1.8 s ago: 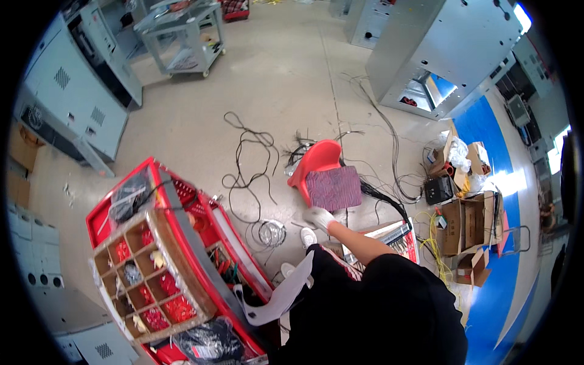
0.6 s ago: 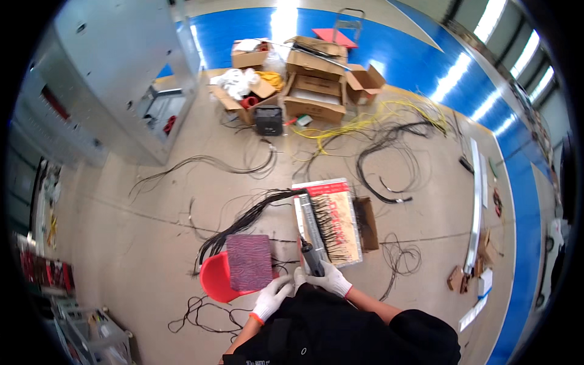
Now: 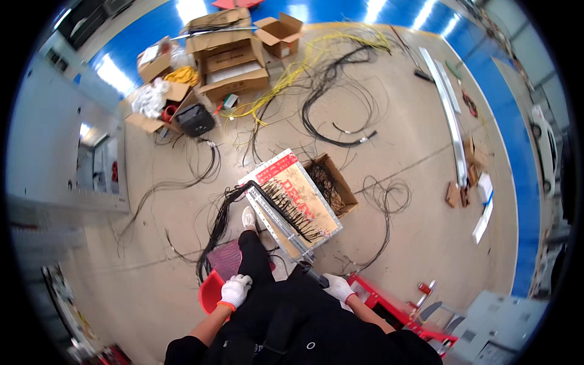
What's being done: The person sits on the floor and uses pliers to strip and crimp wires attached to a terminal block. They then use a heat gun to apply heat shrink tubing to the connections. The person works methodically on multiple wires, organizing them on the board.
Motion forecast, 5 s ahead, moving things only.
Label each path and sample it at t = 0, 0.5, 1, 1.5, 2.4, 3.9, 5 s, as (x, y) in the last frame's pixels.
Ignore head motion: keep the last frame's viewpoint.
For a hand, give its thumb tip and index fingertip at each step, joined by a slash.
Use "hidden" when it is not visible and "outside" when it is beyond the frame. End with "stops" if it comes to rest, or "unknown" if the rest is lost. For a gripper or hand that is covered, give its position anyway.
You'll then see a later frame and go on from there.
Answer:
dark grey electric screwdriver: (313, 275) (287, 282) (335, 273) (313, 278) (310, 264) (335, 237) (350, 239)
grey terminal block rail: (277, 225) (277, 225) (277, 225) (277, 225) (277, 225) (277, 225) (284, 236)
left hand: (251, 288)/(250, 284) (242, 251)/(239, 249) (240, 219)/(241, 217) (243, 233)/(247, 232) (247, 174)/(244, 175) (231, 197)/(235, 186) (286, 237)/(293, 231)
right hand: (318, 288)/(322, 278) (280, 296)/(283, 294) (324, 272)/(328, 273) (309, 273)/(311, 271) (304, 258)/(304, 260) (329, 242)/(339, 240) (342, 240)/(350, 243)

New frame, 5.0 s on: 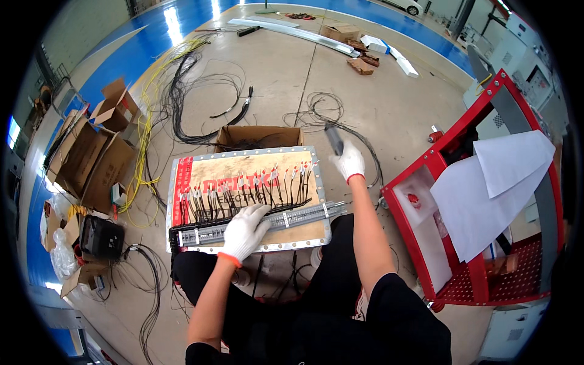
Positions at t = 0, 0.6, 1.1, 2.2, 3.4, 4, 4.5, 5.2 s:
dark grey electric screwdriver: (335, 141) (301, 169) (310, 167) (297, 177) stops
left hand: (269, 223)/(267, 208) (286, 232)/(276, 205) (297, 202)/(295, 190) (306, 199)/(302, 196) (290, 237)/(289, 210) (288, 235)/(280, 205) stops
right hand: (332, 156)/(342, 150) (299, 181)/(299, 165) (327, 172)/(327, 167) (316, 187)/(314, 172) (307, 198)/(312, 197) (313, 192)/(317, 188) (317, 194)/(323, 190) (317, 186)/(320, 189)

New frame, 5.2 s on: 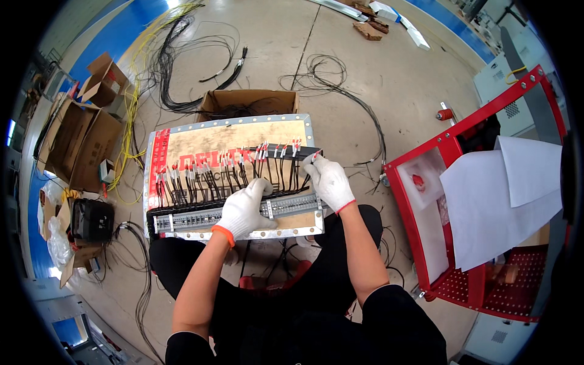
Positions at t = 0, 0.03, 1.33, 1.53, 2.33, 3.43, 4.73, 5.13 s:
left hand: (274, 224)/(265, 190) (274, 224)/(266, 190) (281, 180)/(272, 182) (281, 173)/(272, 181) (275, 175)/(274, 175) (283, 179)/(280, 188) stops
right hand: (309, 164)/(312, 167) (307, 165)/(311, 168) (276, 173)/(280, 169) (287, 181)/(292, 183) (282, 186)/(290, 195) (276, 196)/(283, 203) (283, 191)/(279, 188) (293, 192)/(289, 186)

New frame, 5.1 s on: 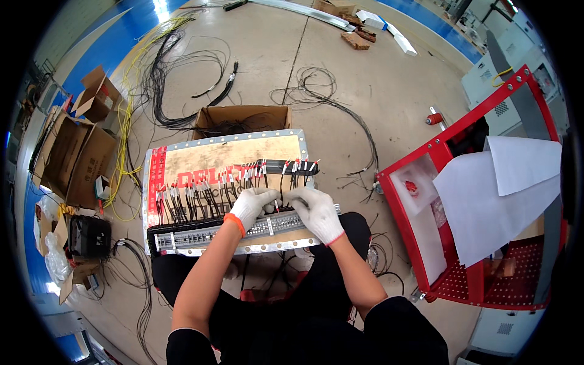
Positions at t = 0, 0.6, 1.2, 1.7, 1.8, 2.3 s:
right hand: (291, 206)/(287, 201) (294, 231)/(297, 211) (294, 232)/(296, 211) (294, 203)/(297, 184) (290, 177)/(291, 160) (316, 181)/(305, 159)

